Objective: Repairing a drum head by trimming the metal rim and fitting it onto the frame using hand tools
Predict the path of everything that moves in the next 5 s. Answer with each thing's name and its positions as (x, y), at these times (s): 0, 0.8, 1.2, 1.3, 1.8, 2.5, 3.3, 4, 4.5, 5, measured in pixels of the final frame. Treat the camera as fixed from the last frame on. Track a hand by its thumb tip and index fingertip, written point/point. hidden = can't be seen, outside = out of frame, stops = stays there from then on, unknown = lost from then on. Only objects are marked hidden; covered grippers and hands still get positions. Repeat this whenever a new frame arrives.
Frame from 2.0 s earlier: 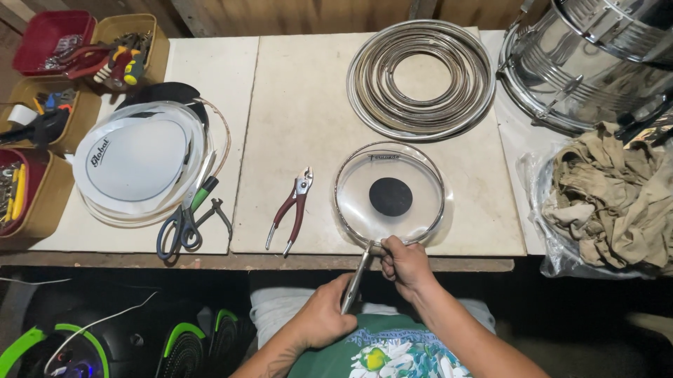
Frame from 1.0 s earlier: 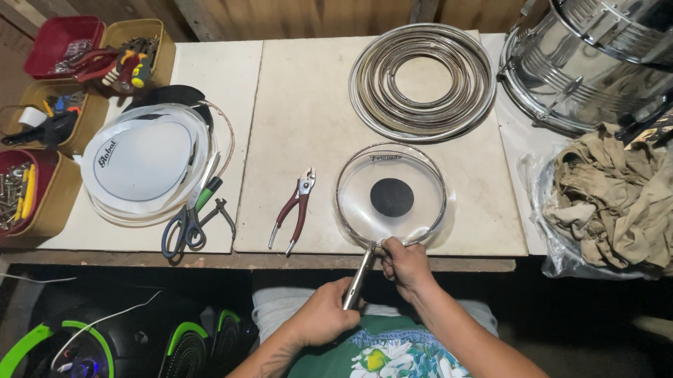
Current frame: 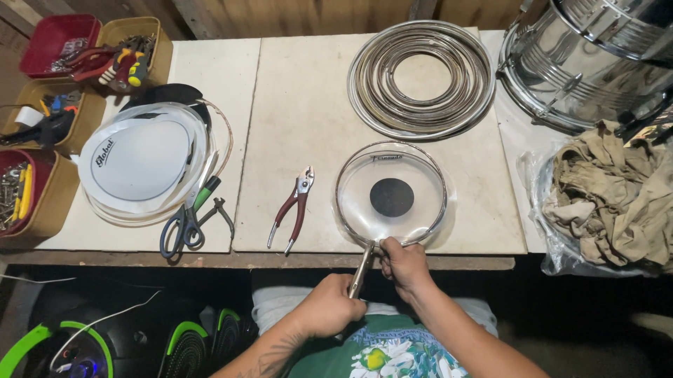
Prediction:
clear drum head with black dot and metal rim: (391, 197) (401, 173) (414, 175) (414, 176) (411, 177) (421, 182) (412, 195) (399, 197) stops
silver locking pliers: (360, 277) (360, 276) (366, 280) (367, 280) (365, 282) (365, 281) (335, 216) (322, 230) stops
left hand: (358, 310)/(351, 302) (355, 310)/(360, 297) (357, 319)/(362, 298) (356, 321)/(363, 301) (354, 325)/(364, 306) (352, 323)/(359, 309) (348, 247)/(337, 223) (374, 228)/(368, 234) stops
right hand: (382, 241)/(389, 255) (401, 243)/(392, 252) (408, 244)/(403, 234) (407, 244)/(401, 237) (405, 246)/(394, 244) (392, 243)/(395, 247) (397, 239)/(401, 241) (396, 230)/(388, 242) (396, 233)/(384, 244) (391, 232)/(377, 244)

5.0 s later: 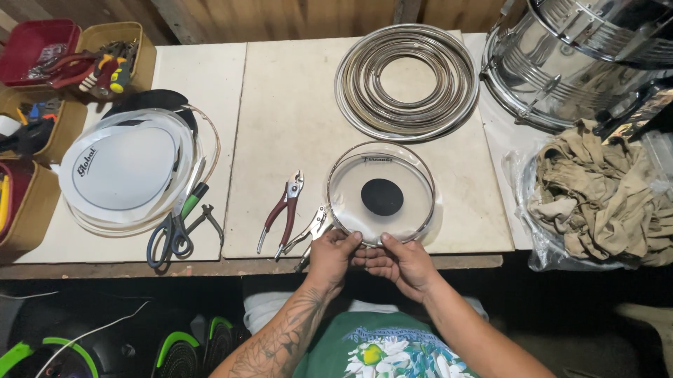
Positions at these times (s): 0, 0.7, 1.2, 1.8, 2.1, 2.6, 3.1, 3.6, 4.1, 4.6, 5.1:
silver locking pliers: (310, 232) (310, 232) (310, 232) (315, 225) (316, 229) (303, 272) (218, 250) (334, 280) (348, 276) stops
left hand: (359, 232)/(353, 237) (360, 236)/(357, 241) (364, 240)/(360, 245) (338, 266)/(321, 233) (311, 260)/(306, 233) (305, 298)/(312, 283) (239, 294)/(247, 226) (332, 319)/(345, 275) (344, 305)/(355, 266) (342, 300)/(353, 283) (343, 294)/(343, 292)
right hand: (379, 233)/(366, 245) (381, 239)/(373, 250) (382, 242)/(377, 250) (380, 242)/(376, 249) (382, 242)/(376, 249) (384, 236)/(378, 241) (382, 235)/(374, 247) (384, 234)/(381, 237) (381, 239)/(376, 240) (378, 240)/(371, 247) (376, 242)/(369, 248)

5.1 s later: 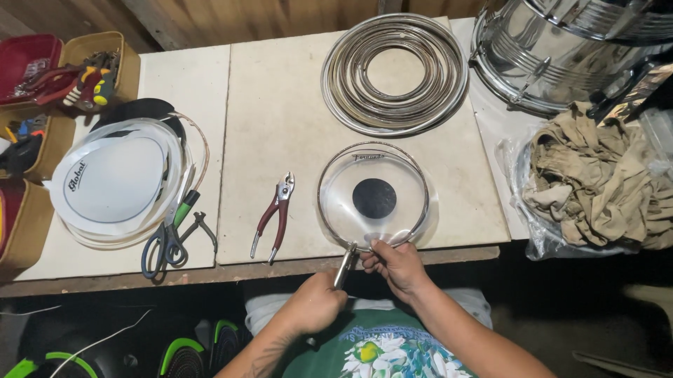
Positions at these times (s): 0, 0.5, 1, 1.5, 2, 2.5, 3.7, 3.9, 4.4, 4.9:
clear drum head with black dot and metal rim: (374, 198) (372, 199) (376, 199) (375, 199) (376, 199) (377, 199) (376, 199) (372, 187) (387, 182) (392, 189)
right hand: (372, 241)/(366, 248) (369, 242)/(362, 253) (366, 244)/(367, 251) (366, 245)/(366, 251) (367, 245)/(366, 250) (366, 245)/(366, 251) (365, 245)/(364, 252) (377, 251)/(366, 252) (381, 248)/(378, 241) (378, 247)/(375, 257)

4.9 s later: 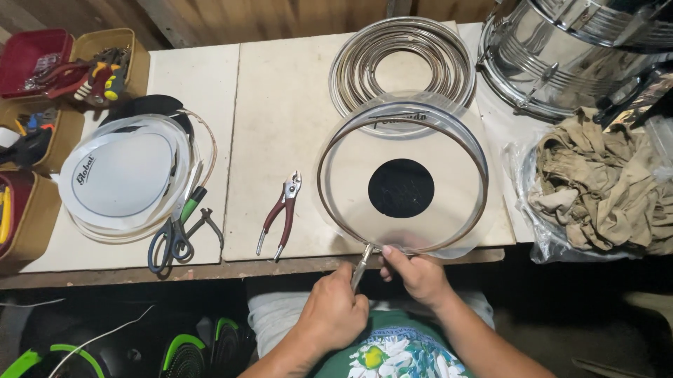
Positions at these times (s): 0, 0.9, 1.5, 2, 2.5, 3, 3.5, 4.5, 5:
clear drum head with black dot and metal rim: (401, 188) (400, 194) (397, 191) (358, 179) (356, 182) (359, 186) (364, 189) (369, 185) (370, 177)
silver locking pliers: (357, 275) (356, 282) (354, 277) (335, 272) (345, 242) (344, 261) (350, 264) (354, 258) (339, 277)
left hand: (356, 295)/(352, 286) (355, 306)/(351, 294) (356, 296)/(347, 288) (345, 261)/(343, 278) (351, 254)/(354, 258) (346, 232)/(342, 264) (349, 233)/(340, 239) (347, 266)/(349, 284) (345, 295)/(344, 298)
right hand: (386, 246)/(382, 256) (385, 259)/(379, 252) (385, 265)/(381, 266) (353, 307)/(354, 291) (321, 317)/(295, 314) (314, 325)/(298, 323) (319, 319)/(323, 329) (328, 320)/(305, 329) (397, 251)/(396, 257)

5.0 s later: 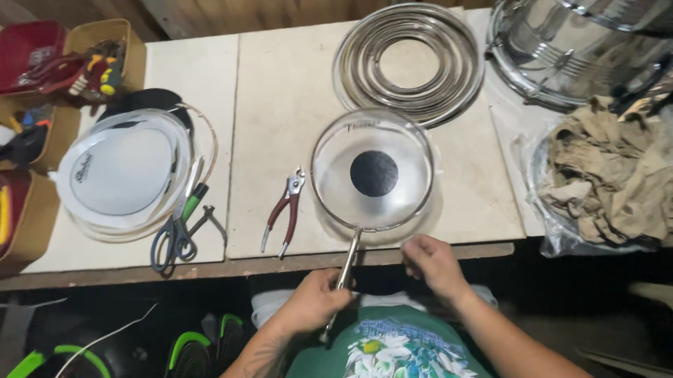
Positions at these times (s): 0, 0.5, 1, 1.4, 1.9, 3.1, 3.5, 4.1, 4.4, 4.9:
clear drum head with black dot and metal rim: (373, 173) (388, 183) (389, 192) (389, 192) (388, 192) (388, 194) (391, 194) (400, 183) (398, 180) (371, 180)
silver locking pliers: (344, 276) (353, 279) (351, 284) (354, 281) (352, 281) (352, 282) (350, 282) (358, 288) (358, 286) (346, 285)
left hand: (350, 294)/(349, 297) (358, 300)/(356, 302) (356, 310)/(361, 299) (363, 302)/(356, 303) (356, 300)/(352, 304) (358, 298)/(351, 304) (357, 299)/(351, 303) (362, 309)/(360, 307) (363, 307)/(358, 305) (365, 284)/(358, 296)
right hand: (402, 248)/(401, 254) (378, 234)/(385, 249) (378, 236)/(382, 249) (378, 235)/(381, 248) (378, 235)/(379, 248) (380, 238)/(377, 252) (388, 248)/(378, 259) (399, 248)/(389, 247) (397, 252)/(389, 244) (389, 288)/(385, 279)

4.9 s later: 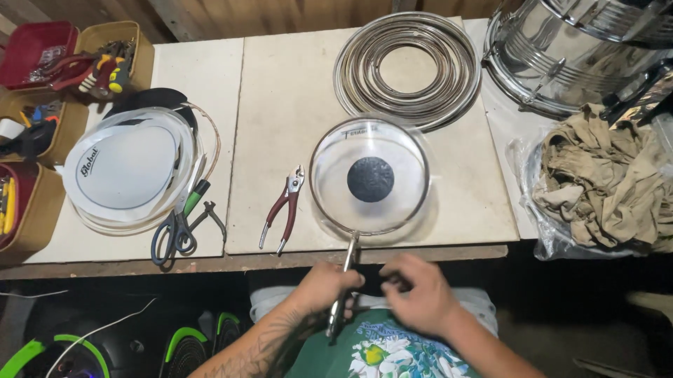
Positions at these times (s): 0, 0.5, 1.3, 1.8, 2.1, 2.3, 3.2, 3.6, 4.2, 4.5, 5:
clear drum head with black dot and metal rim: (370, 180) (369, 186) (377, 194) (380, 188) stops
silver locking pliers: (343, 281) (348, 249) (350, 260) (352, 252) (344, 250) (345, 249) (349, 249) (348, 249) (348, 248) (347, 248) (337, 252)
red-handled pliers: (286, 204) (286, 204) (289, 206) (287, 286) (306, 278) (319, 271) (357, 253) (357, 253) (357, 252) (332, 260) (269, 279)
left hand: (361, 281)/(354, 292) (350, 266)/(346, 258) (291, 230)/(276, 210) (297, 306)/(288, 320) (323, 323)/(315, 333) (319, 326)/(319, 337) (298, 311)/(300, 307) (292, 332)/(295, 330) (314, 361)/(317, 362) (315, 322)/(319, 327) (270, 309)/(282, 295)
right hand: (385, 285)/(381, 276) (327, 310)/(296, 318) (315, 306)/(310, 308) (316, 299)/(313, 301) (302, 301)/(300, 297) (306, 293)/(299, 298) (311, 292)/(303, 296) (309, 292)/(303, 295) (310, 293)/(302, 294) (310, 293)/(303, 294) (297, 300)/(286, 309)

